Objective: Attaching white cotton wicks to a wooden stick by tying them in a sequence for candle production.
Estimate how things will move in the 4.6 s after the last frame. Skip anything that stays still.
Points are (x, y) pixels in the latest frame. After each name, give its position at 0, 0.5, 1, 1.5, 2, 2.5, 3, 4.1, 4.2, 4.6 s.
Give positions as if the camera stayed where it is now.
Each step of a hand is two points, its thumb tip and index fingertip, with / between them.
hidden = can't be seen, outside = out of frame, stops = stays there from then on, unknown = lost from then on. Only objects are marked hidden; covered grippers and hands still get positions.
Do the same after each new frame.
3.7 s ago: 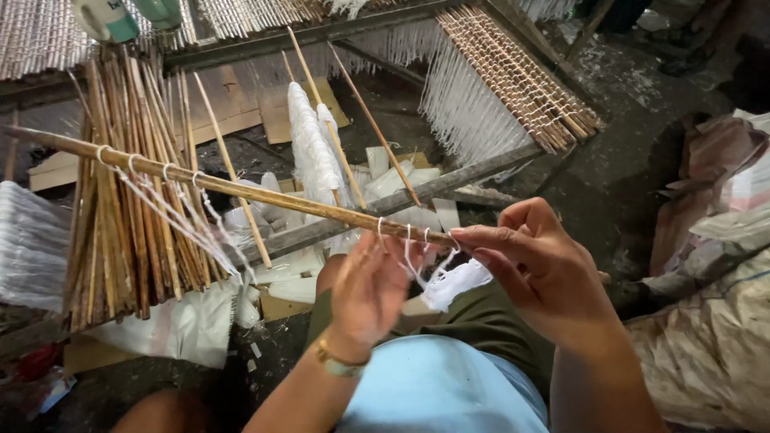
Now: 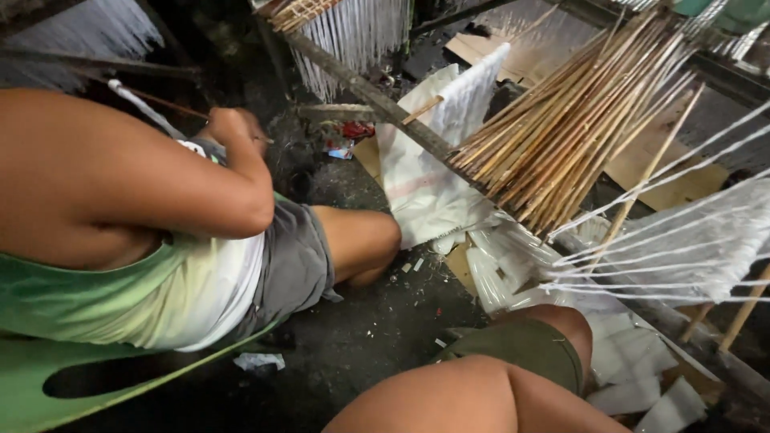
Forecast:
left hand: (126, 216)/(223, 211) (512, 351)/(553, 323) outside outside outside outside outside outside outside outside

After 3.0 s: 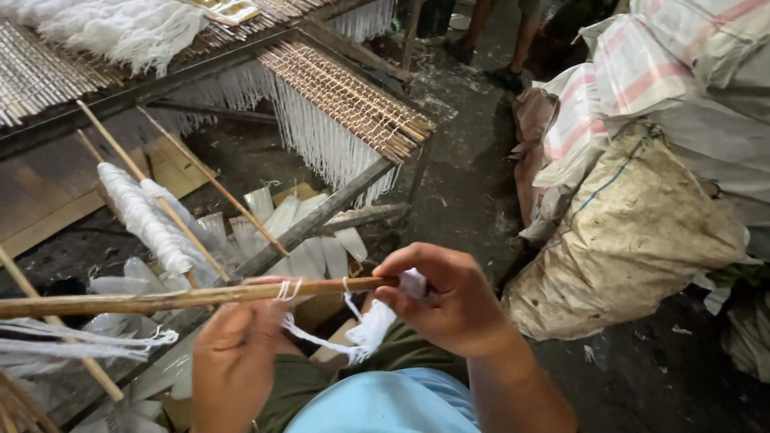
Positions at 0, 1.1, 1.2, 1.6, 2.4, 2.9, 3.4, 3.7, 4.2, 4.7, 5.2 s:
wooden stick with hanging wicks: (168, 300) (34, 261) (83, 257) (171, 248) (287, 192) (316, 230) (300, 226) (278, 230) (263, 228) (361, 190) (323, 224)
bundle of white cotton wicks: (379, 320) (366, 310) (378, 304) (423, 273) (520, 275) (508, 310) (503, 299) (500, 302) (500, 301) (521, 266) (507, 288)
left hand: (276, 303)/(297, 290) (206, 290)/(225, 319) (146, 296)/(167, 311) (146, 293)/(156, 324) (299, 344)/(305, 306) (325, 294)/(328, 234) (293, 288)/(296, 234) (317, 296)/(321, 239) (281, 292)/(284, 244) (150, 262)/(154, 210) (213, 270)/(221, 224)
right hand: (377, 294)/(380, 277) (386, 272)/(385, 261) (408, 263)/(406, 252) (445, 233)/(447, 224) (549, 233)/(555, 225) (542, 263)/(551, 248) (541, 259)/(543, 245) (533, 261)/(542, 252) (532, 256)/(542, 248) (564, 217)/(559, 211) (542, 243)/(547, 236)

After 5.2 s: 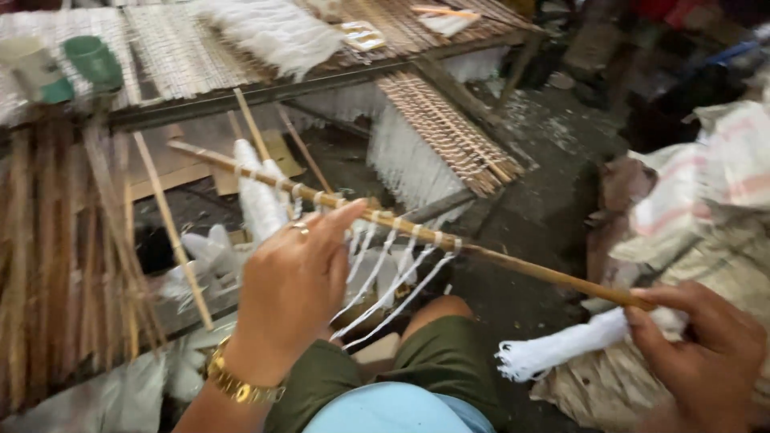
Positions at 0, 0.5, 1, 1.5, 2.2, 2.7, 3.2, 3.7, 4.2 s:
wooden stick with hanging wicks: (415, 231) (406, 226) (414, 227) (422, 228) (431, 229) (406, 224) (329, 200) (316, 219) (315, 202)
bundle of white cotton wicks: (584, 338) (589, 339) (585, 339) (586, 341) (588, 344) (583, 339) (527, 328) (508, 317) (508, 317)
left hand: (339, 240)/(358, 204) (330, 234)/(338, 189) (213, 196)/(229, 166) (231, 197)/(250, 162) (280, 214)/(296, 179) (321, 259)/(303, 211) (519, 321)/(521, 316) (495, 316)/(500, 310) (492, 320)/(496, 309)

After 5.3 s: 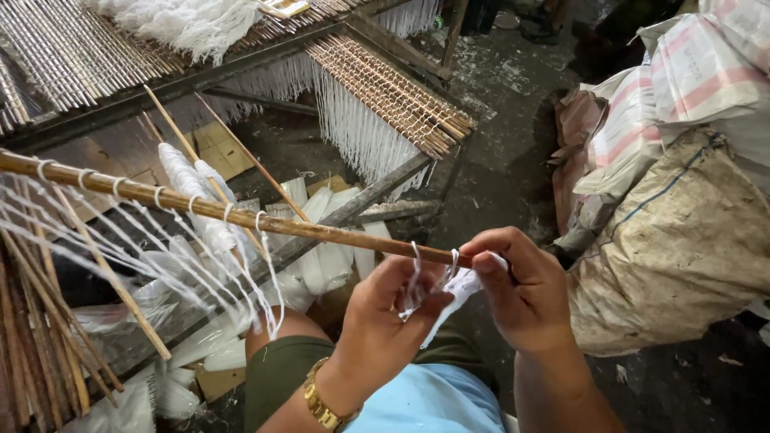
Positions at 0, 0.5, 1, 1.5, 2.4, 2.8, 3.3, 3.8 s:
wooden stick with hanging wicks: (235, 216) (232, 219) (223, 221) (210, 221) (146, 182) (227, 172) (185, 190) (175, 222)
bundle of white cotton wicks: (457, 292) (441, 298) (443, 299) (443, 298) (415, 300) (444, 270) (435, 265) (418, 288)
left hand: (448, 296)/(429, 286) (374, 261)/(391, 242) (436, 288)/(430, 281) (351, 262)/(364, 248) (260, 235)/(286, 240) (293, 256)/(313, 283) (404, 291)/(412, 294) (411, 259)/(416, 250)
right hand: (480, 254)/(467, 255) (461, 258)/(467, 254) (476, 254)/(462, 247) (456, 261)/(453, 249) (450, 246)/(445, 238) (481, 212)/(479, 205) (470, 220)/(447, 208) (442, 240)/(417, 226)

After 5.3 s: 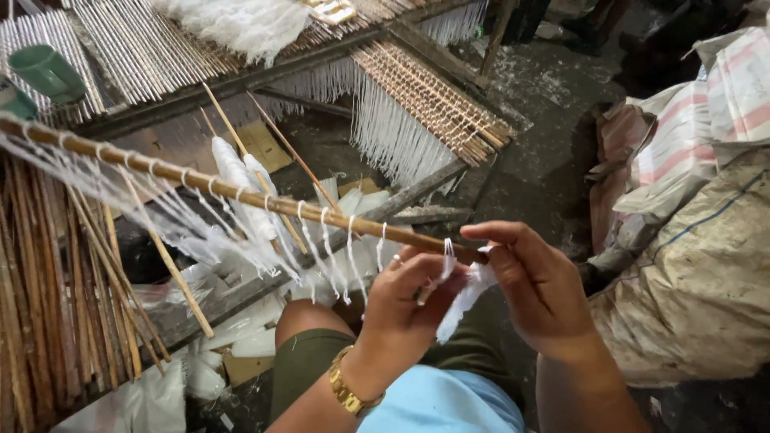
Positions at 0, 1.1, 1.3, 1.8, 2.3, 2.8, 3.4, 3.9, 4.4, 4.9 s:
wooden stick with hanging wicks: (247, 196) (252, 310) (204, 302) (179, 238) (179, 241) (171, 204) (158, 217) (146, 217) (150, 200) (309, 1)
bundle of white cotton wicks: (467, 296) (614, 324) (499, 329) (454, 333) stops
left hand: (457, 277)/(461, 272) (253, 314)/(279, 303) (274, 301)/(297, 292) (369, 252)/(383, 246) (399, 267)/(406, 254) (375, 258)/(394, 247) (393, 253)/(414, 257) (347, 253)/(373, 258) (331, 243)/(352, 256) (344, 288)/(361, 298)
right hand: (496, 250)/(471, 233) (526, 304)/(516, 293) (436, 337)/(430, 327) (428, 252)/(395, 244) (412, 249)/(413, 231) (426, 236)/(425, 229) (411, 244)/(416, 235) (414, 244)/(419, 237) (436, 236)/(424, 222) (508, 54)/(493, 38)

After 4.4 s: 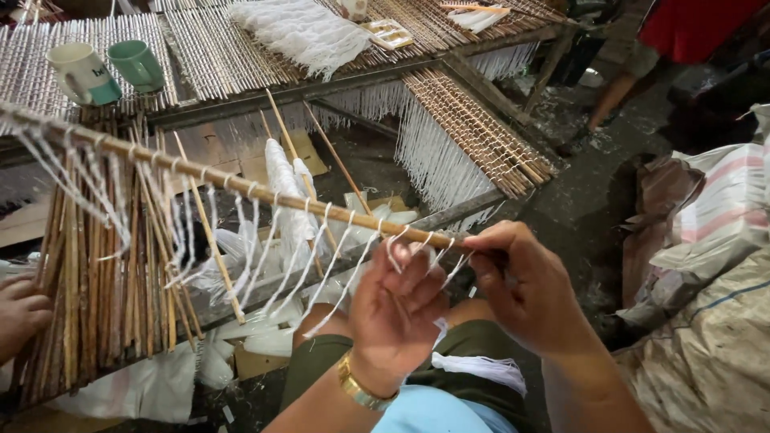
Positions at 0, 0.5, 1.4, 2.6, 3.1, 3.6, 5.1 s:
wooden stick with hanging wicks: (241, 186) (397, 33) (429, 120) (448, 129) hidden hidden hidden
bundle of white cotton wicks: (479, 368) (479, 368) (479, 368) (479, 368) (479, 368) (472, 353) (430, 283)
thin reddish-brown wooden stick: (342, 166) (342, 166) (342, 166) (351, 160) (469, 189) hidden (530, 299)
left hand: (382, 250)/(403, 264) (371, 298)/(386, 311) (365, 332)/(365, 338) (368, 330)/(367, 336) (407, 364)/(406, 351) (438, 360)/(434, 353) (415, 297)/(417, 294)
right hand: (481, 257)/(472, 243) (572, 98)/(559, 83) (487, 181)/(481, 172) (387, 219)/(382, 205) (531, 248)/(525, 238) unknown

